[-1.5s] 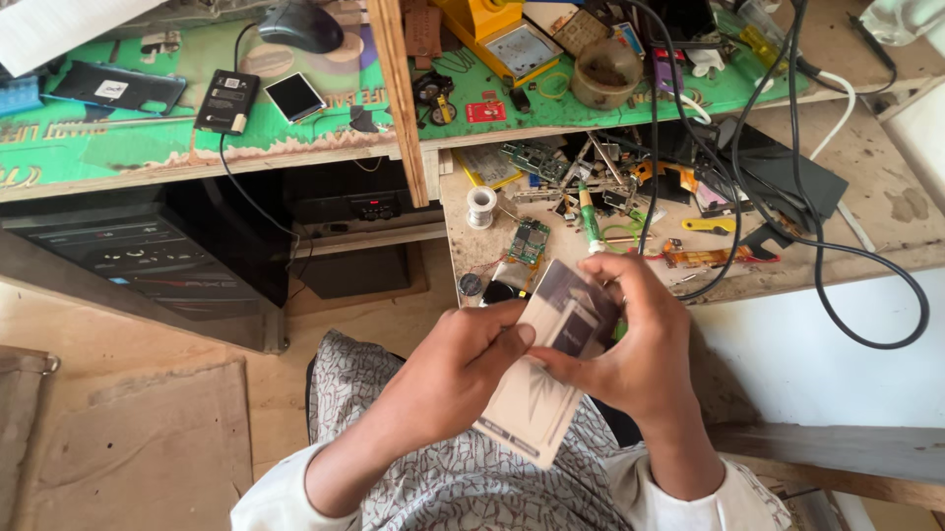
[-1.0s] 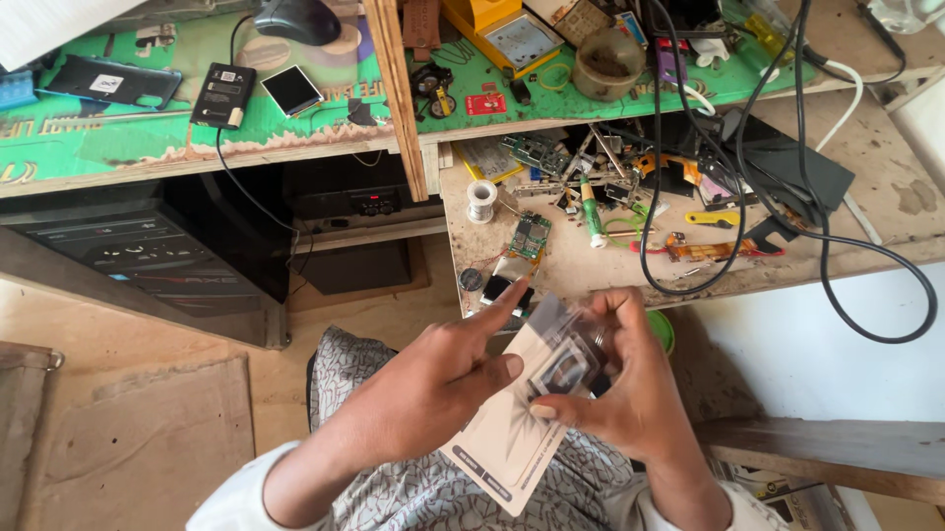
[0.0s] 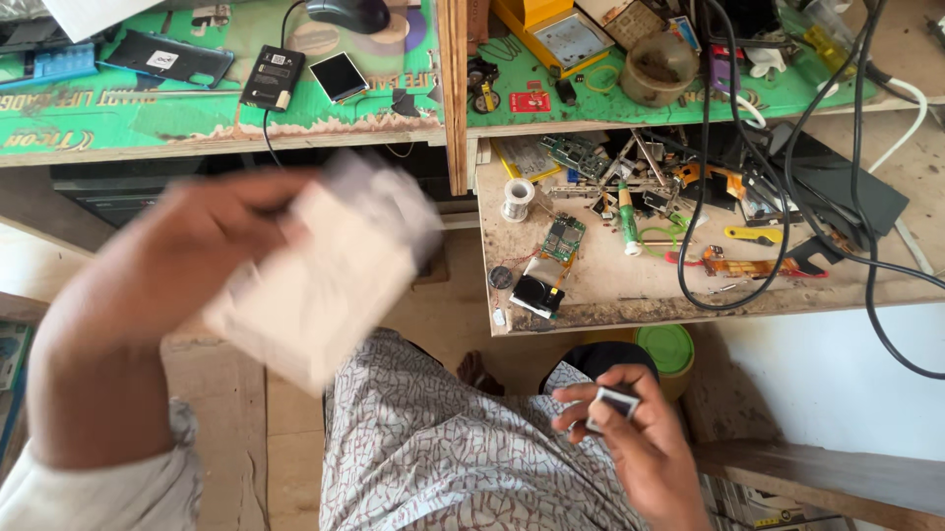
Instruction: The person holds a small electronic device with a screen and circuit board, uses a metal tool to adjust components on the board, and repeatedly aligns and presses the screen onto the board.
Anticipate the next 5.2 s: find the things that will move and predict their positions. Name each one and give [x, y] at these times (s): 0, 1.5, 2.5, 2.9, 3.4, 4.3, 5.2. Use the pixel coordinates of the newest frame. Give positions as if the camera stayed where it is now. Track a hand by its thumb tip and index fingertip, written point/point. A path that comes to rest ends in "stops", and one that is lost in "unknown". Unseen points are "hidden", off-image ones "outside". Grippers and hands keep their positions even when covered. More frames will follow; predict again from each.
battery blister card packaging: [325, 270] [290, 87] stops
small phone battery: [611, 409] [630, 300] [582, 316] [586, 315] [580, 314] [578, 306] [580, 303]
left hand: [295, 225]/[324, 185] [544, 273]/[549, 255] [572, 316]/[574, 299] [574, 323]/[574, 307] [568, 355]/[577, 323] [567, 335]/[573, 313] [571, 329]/[577, 301]
right hand: [603, 407]/[602, 385] [651, 296]/[627, 267] [606, 327]/[621, 313] [599, 330]/[616, 324] [594, 358]/[606, 343] [585, 337]/[608, 327] [607, 312]/[614, 307]

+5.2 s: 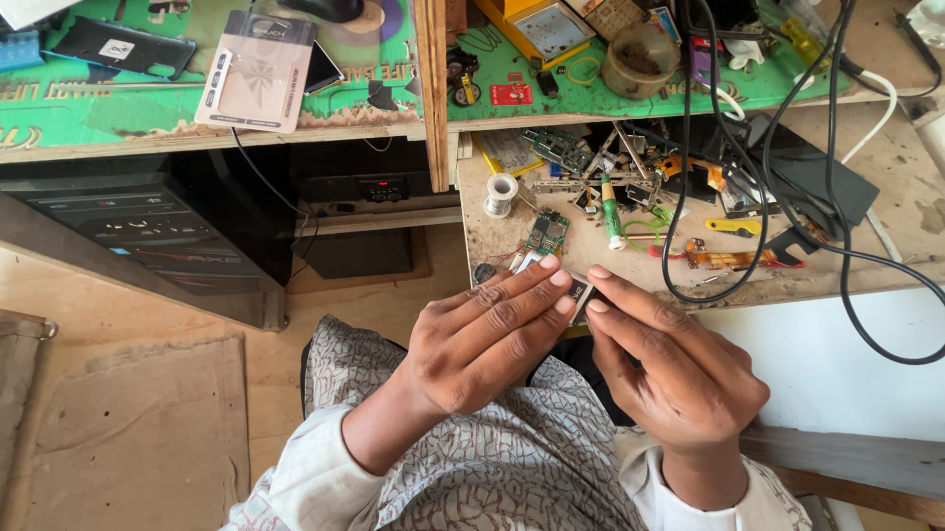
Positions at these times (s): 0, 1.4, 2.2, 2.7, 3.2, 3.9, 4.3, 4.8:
small phone battery: [569, 295] [563, 311] [650, 305] [616, 272] [578, 245] [572, 255] stops
phone circuit board with screen: [543, 237] [543, 237] [554, 228] [559, 227] [508, 294] [532, 310] stops
left hand: [560, 322]/[566, 294] [557, 316]/[551, 300] [560, 248]/[527, 215] [560, 236]/[547, 190] [503, 308]/[493, 288] [528, 320]/[533, 296] [524, 312]/[527, 285] [527, 308]/[529, 281]
right hand: [596, 304]/[604, 299] [598, 350]/[618, 314] [639, 316]/[652, 301] [606, 269]/[620, 234] [582, 244]/[594, 221] [809, 25]/[800, 24] [786, 20]/[794, 13] [796, 10]/[826, 5]

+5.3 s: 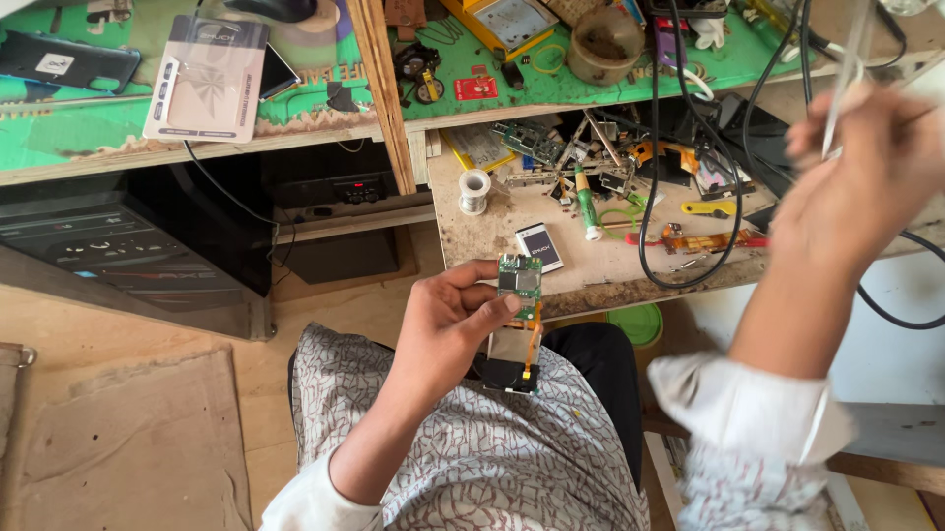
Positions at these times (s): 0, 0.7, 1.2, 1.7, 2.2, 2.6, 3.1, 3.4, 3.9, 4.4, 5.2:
phone circuit board with screen: [518, 302] [529, 315] [526, 326] stops
metal tweezers: [846, 74] [660, 323] [614, 328] [615, 328] [623, 323] [625, 324] [619, 347] [619, 343] [609, 350] [603, 353] [612, 347]
left hand: [515, 303]/[517, 277] [521, 301]/[529, 281] [522, 310]/[534, 293] [522, 312]/[535, 299] [525, 313]/[537, 302] [525, 312]/[534, 298] [523, 313]/[529, 290] [523, 314]/[533, 292] [524, 314]/[537, 295] stops
right hand: [869, 107]/[874, 107] [619, 305]/[623, 288] [577, 314]/[582, 307] [576, 314]/[581, 310] [591, 319]/[590, 306] [589, 314]/[593, 300] [571, 334]/[582, 318] [570, 326]/[586, 314] [560, 332]/[572, 324] [554, 334]/[568, 328] [562, 323]/[586, 325]

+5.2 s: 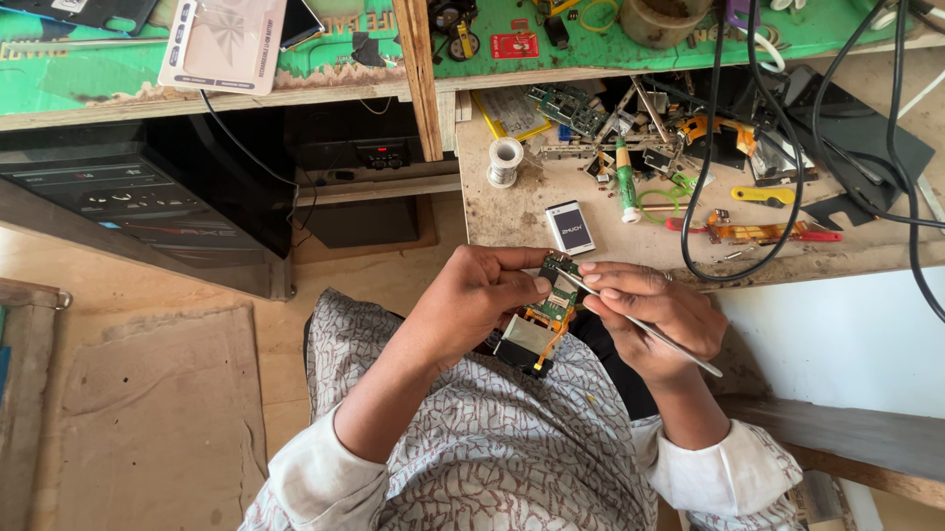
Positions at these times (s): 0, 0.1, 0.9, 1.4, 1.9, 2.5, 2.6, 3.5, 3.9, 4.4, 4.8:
metal tweezers: [639, 322] [644, 322] [656, 302] [649, 315] [637, 326] [630, 328] [630, 328] [627, 327] [638, 322] stops
right hand: [588, 293]/[612, 297] [589, 286]/[619, 297] [612, 276]/[629, 289] [599, 292]/[624, 289] [581, 292]/[605, 292] [577, 295]/[598, 291] [576, 294]/[596, 290] [575, 304]/[590, 296] [585, 292]/[604, 292] stops

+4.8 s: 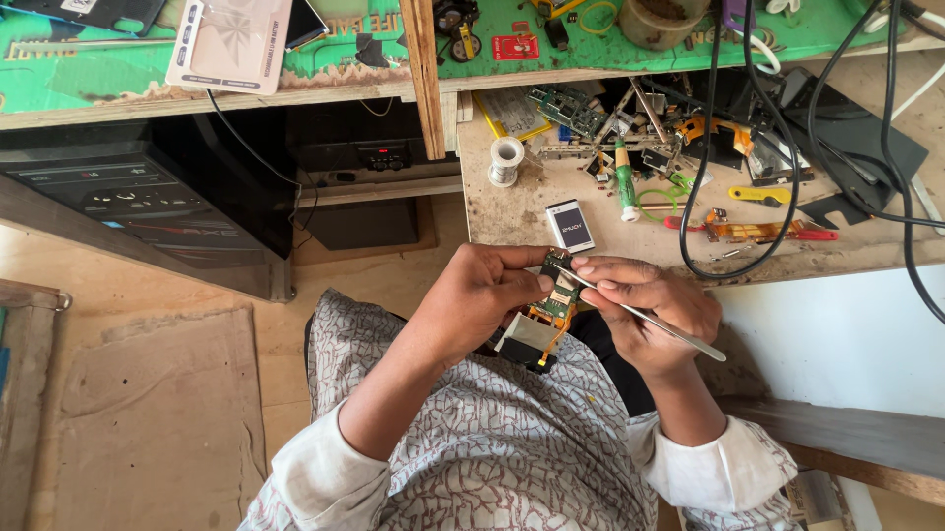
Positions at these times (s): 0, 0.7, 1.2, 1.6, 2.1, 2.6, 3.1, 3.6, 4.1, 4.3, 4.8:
small phone battery: [570, 226] [570, 226] [570, 226] [570, 226] [572, 223] [593, 216] [575, 283] [551, 284] [553, 288] [551, 290] [561, 298]
phone circuit board with screen: [552, 301] [552, 301] [555, 299] [542, 291] [528, 286] [528, 275] [543, 269] [544, 259] [554, 263] [554, 263] [564, 268]
metal tweezers: [641, 313] [649, 305] [648, 305] [617, 175] [569, 169] [569, 179] stops
left hand: [552, 285]/[566, 263] [551, 285]/[568, 265] [551, 285]/[561, 256] [533, 282]/[539, 267] [508, 278]/[524, 261] [511, 272]/[528, 255] [524, 279]/[535, 259] [528, 288]/[544, 261] [539, 285]/[546, 278] [538, 284]/[542, 280] [548, 287]/[552, 295]
right hand: [583, 287]/[611, 289] [597, 279]/[621, 290] [595, 279]/[618, 285] [614, 218]/[644, 235] [558, 217]/[592, 210] [588, 229]/[624, 183] [573, 313]/[608, 268] [549, 295]/[578, 275] [549, 293]/[585, 278] [624, 282]/[642, 282] [552, 334]/[591, 265]

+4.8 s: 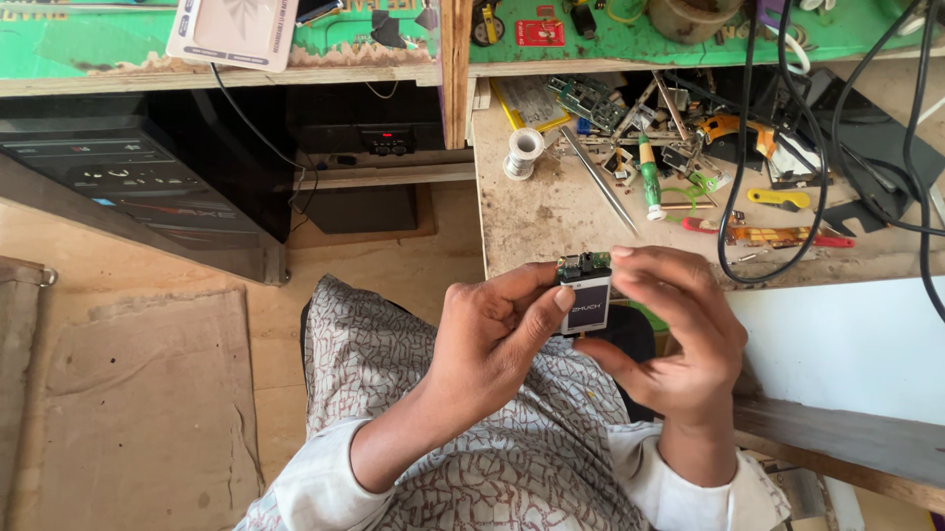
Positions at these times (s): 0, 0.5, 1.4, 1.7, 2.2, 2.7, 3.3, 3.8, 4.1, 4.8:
small phone battery: [586, 305] [585, 312] [605, 283] [586, 267] hidden hidden hidden hidden hidden hidden
phone circuit board with screen: [585, 271] [590, 275] [605, 277] [596, 264] [575, 272] [571, 227] [587, 230] [583, 232] [581, 237] [579, 239]
left hand: [567, 291]/[568, 298] [577, 303]/[577, 290] [579, 301]/[601, 256] [560, 278]/[537, 232] [548, 268]/[563, 261] [564, 246]/[567, 222] [582, 262]/[587, 224] [575, 264]/[580, 225] [575, 267]/[579, 230] [569, 269]/[577, 238]
right hand: [569, 340]/[615, 271] [565, 340]/[610, 284] [596, 292]/[620, 271] [602, 271]/[632, 250] [583, 302]/[580, 299] [593, 267]/[585, 260] [615, 248]/[604, 231] [616, 260]/[603, 247] [612, 256]/[601, 251] [605, 262]/[596, 249]

